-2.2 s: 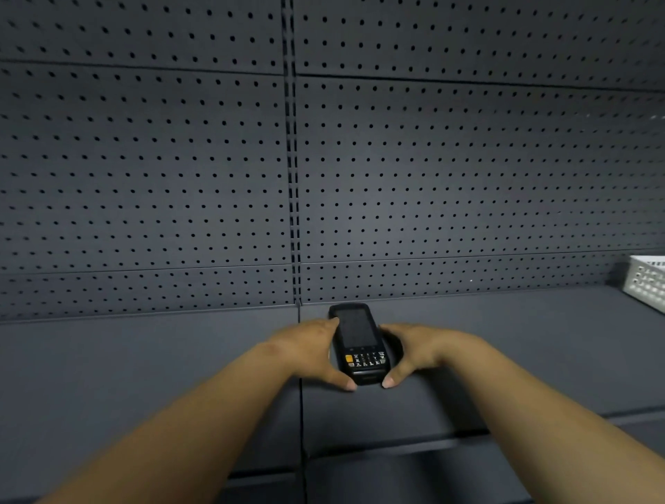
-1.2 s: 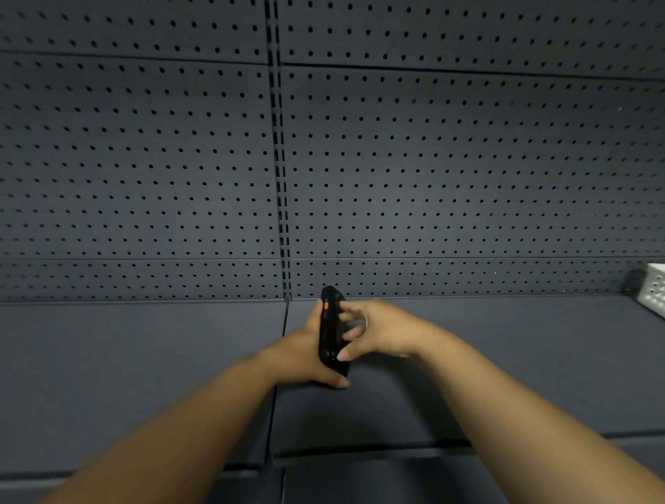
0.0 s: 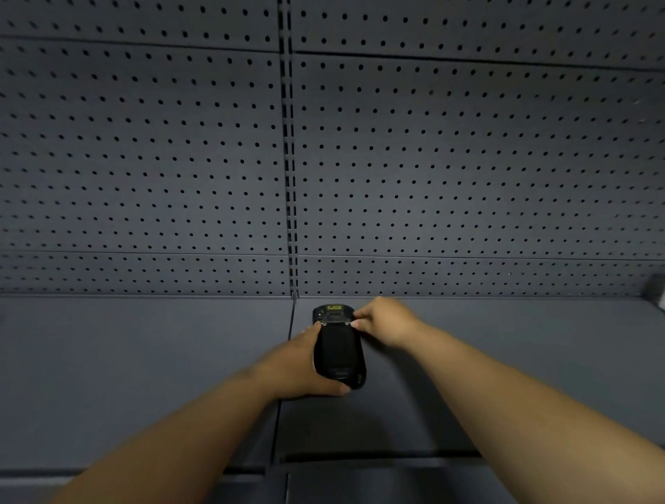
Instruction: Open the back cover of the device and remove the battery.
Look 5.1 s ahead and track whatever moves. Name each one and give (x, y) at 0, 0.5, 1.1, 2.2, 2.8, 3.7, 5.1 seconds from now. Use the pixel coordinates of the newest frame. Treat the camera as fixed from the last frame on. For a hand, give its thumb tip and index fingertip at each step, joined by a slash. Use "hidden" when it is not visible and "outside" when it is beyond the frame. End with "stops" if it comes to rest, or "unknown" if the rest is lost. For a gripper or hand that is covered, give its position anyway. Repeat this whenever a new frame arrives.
black back cover: (339, 349) (339, 349) (338, 350) (339, 349) (338, 349) (414, 344) (430, 353)
left hand: (349, 391)/(343, 327) (346, 393)/(335, 332) (335, 346)/(328, 328) (303, 313)/(308, 314) (327, 380)/(316, 315) (328, 388)/(324, 318) (331, 391)/(324, 322)
right hand: (353, 321)/(353, 318) (355, 314)/(358, 319) (337, 333)/(345, 323) (340, 399)/(352, 319) (333, 344)/(338, 315) (410, 319)/(406, 319) (335, 327)/(337, 329)

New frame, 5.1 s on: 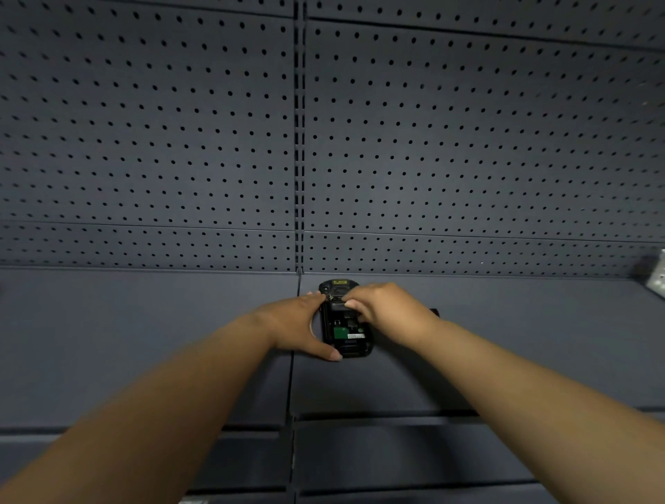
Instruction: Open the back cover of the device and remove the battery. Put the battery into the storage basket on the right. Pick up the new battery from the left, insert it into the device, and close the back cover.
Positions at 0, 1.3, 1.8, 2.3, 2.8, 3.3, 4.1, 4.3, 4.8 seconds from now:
black battery with label: (346, 309) (564, 271) (628, 275) outside outside outside hidden hidden hidden
left hand: (340, 359)/(331, 296) (503, 286)/(469, 273) (576, 293)/(536, 280) (636, 294)/(594, 279) outside/(658, 293) outside (653, 324)/(606, 291) (575, 318)/(537, 285) (453, 317)/(427, 282)
right hand: (344, 299)/(345, 301) (555, 266)/(567, 273) (622, 273)/(623, 266) outside outside outside outside (624, 303)/(610, 247) (494, 318)/(493, 262)

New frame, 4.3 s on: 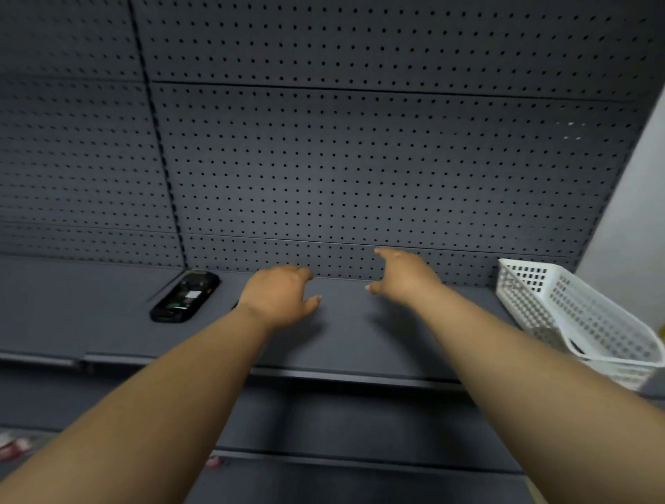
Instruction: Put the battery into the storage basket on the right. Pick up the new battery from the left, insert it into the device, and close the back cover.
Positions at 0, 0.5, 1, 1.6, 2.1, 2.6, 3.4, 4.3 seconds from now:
left hand: (320, 293)/(309, 270) (231, 290)/(229, 266) (192, 286)/(189, 270) (108, 264)/(112, 249) (56, 265)/(66, 251) (35, 270)/(46, 254) outside outside
right hand: (366, 284)/(375, 243) (265, 293)/(285, 253) (241, 288)/(258, 247) (152, 260)/(179, 225) (93, 267)/(127, 234) (78, 270)/(111, 234) outside outside

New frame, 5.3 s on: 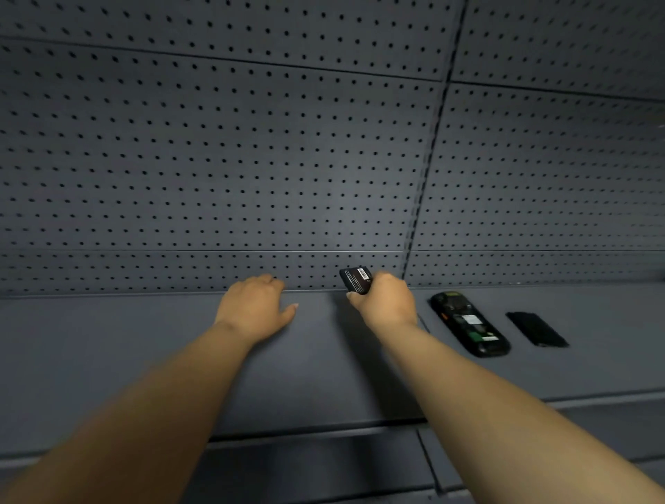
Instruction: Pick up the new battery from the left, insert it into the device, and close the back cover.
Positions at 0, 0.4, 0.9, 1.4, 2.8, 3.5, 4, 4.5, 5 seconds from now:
black battery with label: (357, 281) (434, 294) (447, 290) (477, 292) (492, 299) (488, 321) (475, 320) stops
left hand: (297, 301)/(282, 283) (378, 318)/(358, 296) (388, 308)/(370, 287) (430, 300)/(409, 285) (483, 299)/(475, 293) (490, 320)/(486, 323) (476, 329)/(459, 316) (474, 326)/(465, 316) (473, 335)/(465, 324)
right hand: (350, 292)/(366, 292) (429, 305)/(442, 301) (442, 301)/(455, 297) (470, 302)/(483, 296) (498, 303)/(503, 284) (492, 320)/(484, 319) (484, 327)/(480, 317) (494, 325)/(484, 320) (497, 336)/(490, 327)

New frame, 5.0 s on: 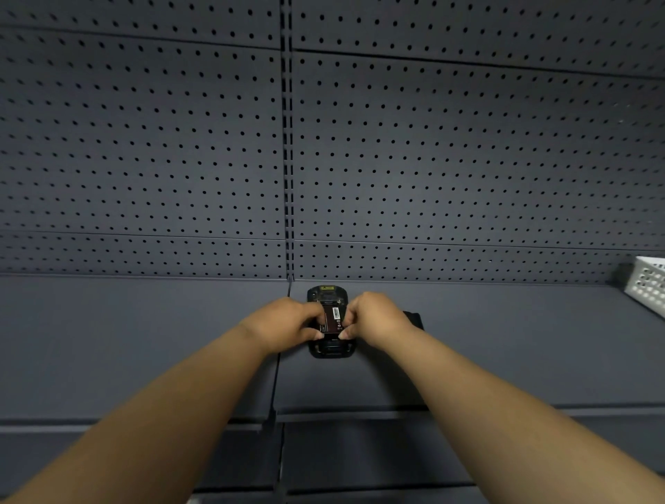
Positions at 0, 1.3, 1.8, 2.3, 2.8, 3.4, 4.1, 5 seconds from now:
black back cover: (414, 320) (407, 332) (355, 291) (330, 309) (332, 319) (333, 324) stops
left hand: (320, 332)/(321, 320) (331, 311)/(325, 309) (316, 310)/(314, 292) (319, 356)/(319, 286) (320, 354)/(327, 294) (320, 354)/(329, 311) (320, 355)/(327, 314) (318, 357)/(324, 320)
right hand: (343, 335)/(346, 324) (400, 349)/(410, 319) (364, 273)/(358, 265) (334, 288)/(329, 281) (338, 309)/(336, 296) (336, 314)/(335, 293) (336, 313)/(341, 297) (336, 313)/(342, 299)

